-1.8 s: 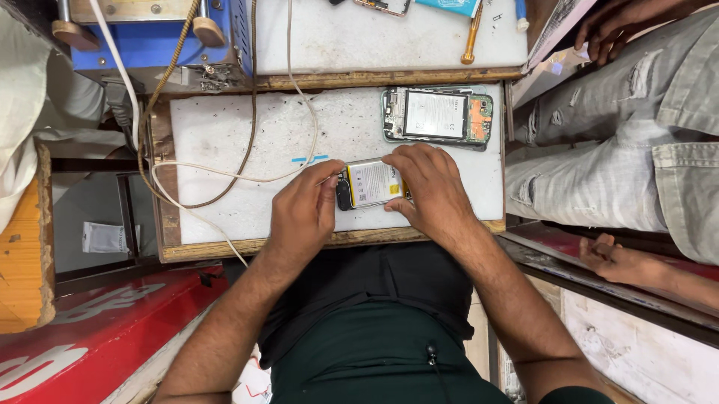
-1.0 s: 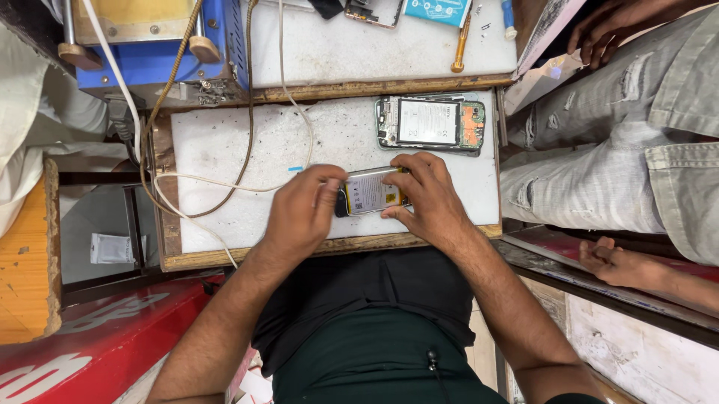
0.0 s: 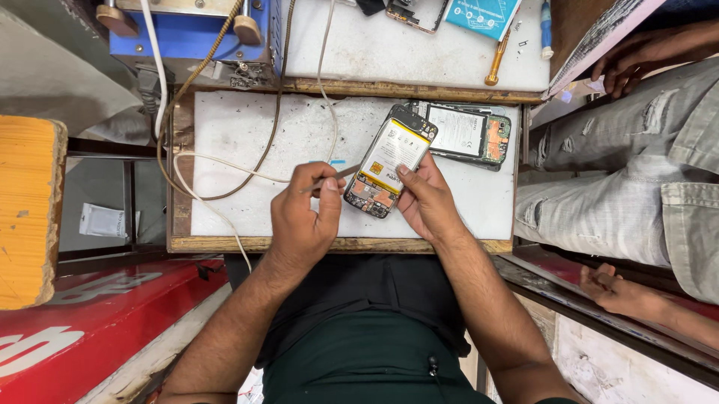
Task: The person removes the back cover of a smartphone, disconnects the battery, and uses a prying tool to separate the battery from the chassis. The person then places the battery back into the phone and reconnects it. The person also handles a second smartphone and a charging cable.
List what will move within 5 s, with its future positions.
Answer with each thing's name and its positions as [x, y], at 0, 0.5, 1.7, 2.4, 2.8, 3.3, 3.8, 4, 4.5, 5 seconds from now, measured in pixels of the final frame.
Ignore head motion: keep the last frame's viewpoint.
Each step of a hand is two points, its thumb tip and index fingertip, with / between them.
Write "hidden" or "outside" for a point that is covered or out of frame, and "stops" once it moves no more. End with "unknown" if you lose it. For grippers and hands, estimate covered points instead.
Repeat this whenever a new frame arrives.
black phone chassis with orange flex cable: [390, 162] [389, 165] [380, 178] [384, 185] [387, 177] [383, 173] [381, 173] [379, 176] [381, 177] [387, 178]
white battery with yellow edges: [393, 157] [390, 160] [380, 175] [384, 180] [389, 171] [384, 169] [382, 170] [380, 172] [383, 172] [388, 173]
thin metal prying tool: [340, 175] hidden hidden [374, 106] [352, 154] [350, 152] [349, 146] [348, 144] [341, 137] [333, 130]
left hand: [331, 179]/[330, 172] [354, 175]/[356, 160] [382, 130]/[389, 120] [378, 107]/[379, 116] [353, 150]/[355, 142] [354, 151]/[351, 142] [360, 157]/[359, 150] [352, 148]/[354, 146] [353, 144]/[356, 143] [342, 127]/[347, 130]
right hand: [401, 167]/[398, 138] [397, 172]/[392, 147] [393, 171]/[380, 147] [401, 163]/[384, 145] [410, 161]/[392, 143] [407, 163]/[387, 147] [404, 167]/[386, 149] [402, 167]/[385, 149] [402, 169]/[384, 151] [410, 164]/[391, 149]

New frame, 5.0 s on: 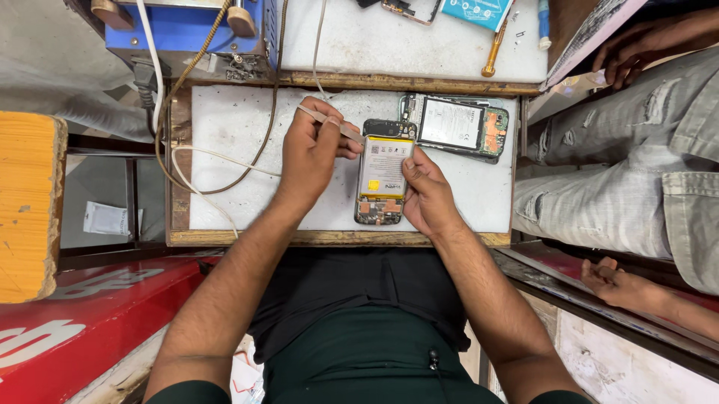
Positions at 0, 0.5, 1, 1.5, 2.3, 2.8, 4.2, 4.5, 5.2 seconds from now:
black phone chassis with orange flex cable: [384, 172] [397, 177] [425, 148] [427, 149] [434, 154] [434, 158] [426, 163] [426, 161] [429, 167]
thin metal prying tool: [329, 123] [347, 129] hidden hidden hidden hidden hidden hidden hidden
left hand: [338, 121]/[344, 123] [355, 125]/[363, 127] [417, 164]/[423, 151] [419, 180]/[429, 165] [428, 190]/[437, 168] [423, 187]/[429, 172] [408, 194]/[417, 181] [404, 186]/[414, 177] [404, 194]/[413, 183]
right hand: [407, 158]/[388, 143] [418, 149]/[401, 131] [432, 155]/[420, 128] [438, 151]/[427, 139] [444, 155]/[434, 147] [444, 158]/[429, 146] [443, 154]/[430, 140] [442, 158]/[432, 140] [443, 162]/[437, 140]

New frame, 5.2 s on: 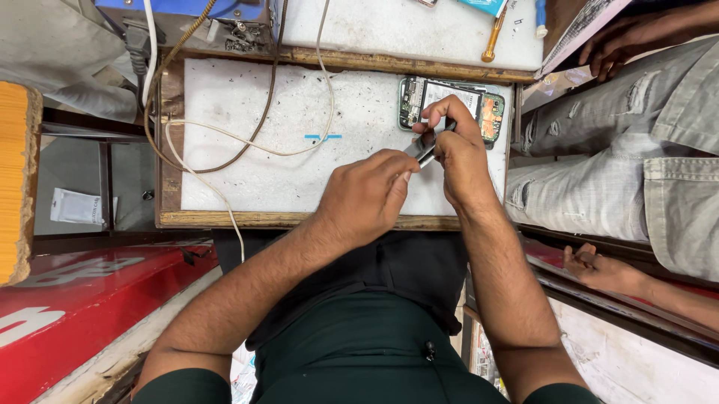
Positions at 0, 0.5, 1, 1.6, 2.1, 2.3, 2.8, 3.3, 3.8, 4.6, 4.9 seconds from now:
black phone chassis with orange flex cable: [425, 151] [409, 159] [390, 147] [381, 147] [383, 147] [382, 147] [382, 148] [386, 149] [385, 147] [391, 151] [397, 148]
thin metal prying tool: hidden [379, 212] [342, 185] [363, 206] [377, 216] [372, 220] [377, 218] [349, 201] [365, 212] [352, 187] [346, 174]
left hand: [403, 177]/[412, 166] [388, 199]/[396, 180] [354, 180]/[361, 169] [363, 209]/[358, 167] [380, 219]/[356, 167] [386, 219]/[357, 169] [387, 220]/[358, 169] [365, 199]/[370, 172] [377, 211]/[362, 166] [341, 192]/[359, 184] [369, 171]/[371, 156]
right hand: [439, 147]/[433, 124] [433, 142]/[424, 121] [413, 131]/[408, 96] [401, 132]/[410, 88] [406, 131]/[418, 93] [407, 130]/[418, 94] [409, 132]/[418, 95] [413, 132]/[421, 94] [412, 131]/[422, 91] [418, 134]/[424, 94] [419, 137]/[424, 94]

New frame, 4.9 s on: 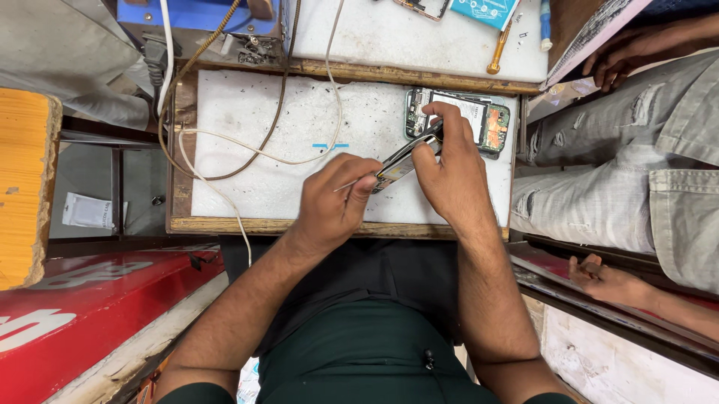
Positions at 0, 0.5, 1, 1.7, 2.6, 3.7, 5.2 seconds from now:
black phone chassis with orange flex cable: [402, 157] [408, 159] [413, 159] [413, 154] [403, 157] [382, 161] [367, 144]
thin metal prying tool: [352, 183] [365, 174] [375, 180] [381, 169] [368, 162] hidden hidden
left hand: [374, 180]/[377, 166] [383, 167]/[385, 172] [391, 171]/[391, 176] [400, 163]/[402, 161] [381, 158]/[388, 157] [398, 164]/[388, 106] [368, 126]/[370, 95]
right hand: [424, 147]/[429, 105] [432, 151]/[426, 119] [436, 148]/[427, 123] [428, 148]/[422, 117] [421, 143]/[421, 99] [398, 147]/[387, 84] [424, 143]/[424, 101]

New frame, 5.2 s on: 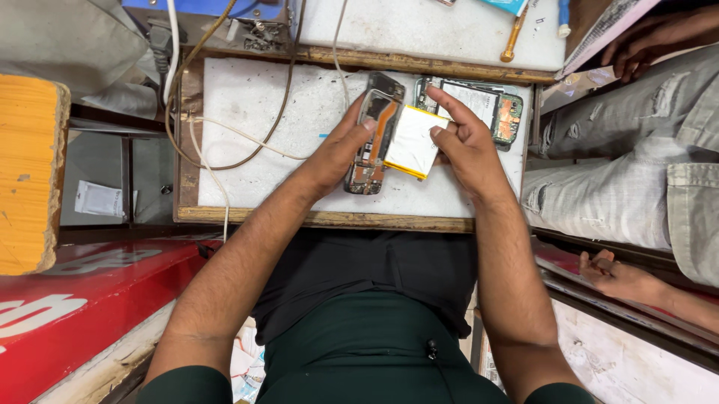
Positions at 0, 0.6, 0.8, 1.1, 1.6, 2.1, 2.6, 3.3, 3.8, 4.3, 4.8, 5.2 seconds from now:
black phone chassis with orange flex cable: [374, 134] [342, 185] [359, 208] [394, 167] [387, 187] [401, 164] [401, 167] [392, 172] [392, 172] [392, 172] [392, 172] [411, 168]
white battery with yellow edges: [416, 141] [346, 115] [346, 115] [346, 115] [346, 115] [346, 115] [346, 115] [349, 115] [342, 132] [335, 156] [381, 167] [392, 176]
left hand: [375, 115]/[379, 84] [327, 164]/[368, 150] [350, 170]/[392, 192] [322, 150]/[373, 147] [374, 156]/[386, 145] [401, 194]/[405, 139] [392, 190]/[398, 139] [339, 141]/[332, 93] [338, 140]/[340, 102] [343, 163]/[343, 138] [375, 184]/[376, 150] [398, 200]/[398, 155]
right hand: [432, 134]/[434, 90] [392, 132]/[387, 101] [412, 164]/[404, 139] [435, 176]/[431, 164] [424, 170]/[413, 157] [427, 162]/[421, 164] [442, 173]/[440, 163] [431, 188]/[431, 175] [424, 190]/[424, 178] stops

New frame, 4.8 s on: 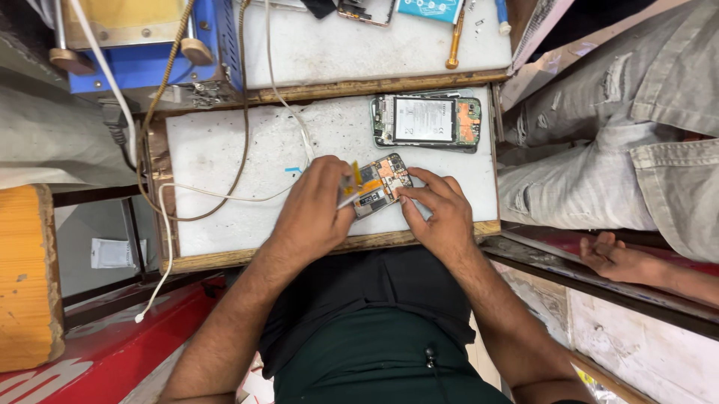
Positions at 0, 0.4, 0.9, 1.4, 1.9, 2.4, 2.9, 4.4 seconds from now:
white battery with yellow edges: [351, 189] [367, 193] [324, 179] [297, 143] [318, 161] [364, 188] [363, 186] [358, 184]
left hand: [350, 205]/[345, 172] [379, 215]/[369, 172] [338, 190]/[331, 159] [312, 166]/[302, 137] [328, 185]/[321, 151] [371, 217]/[376, 193] [369, 210]/[378, 189] [333, 218]/[338, 194]
right hand: [404, 201]/[401, 189] [404, 200]/[401, 188] [408, 202]/[403, 188] [396, 209]/[389, 193] [393, 207]/[387, 182] [415, 203]/[401, 185] [402, 214]/[395, 194] [409, 217]/[400, 190]

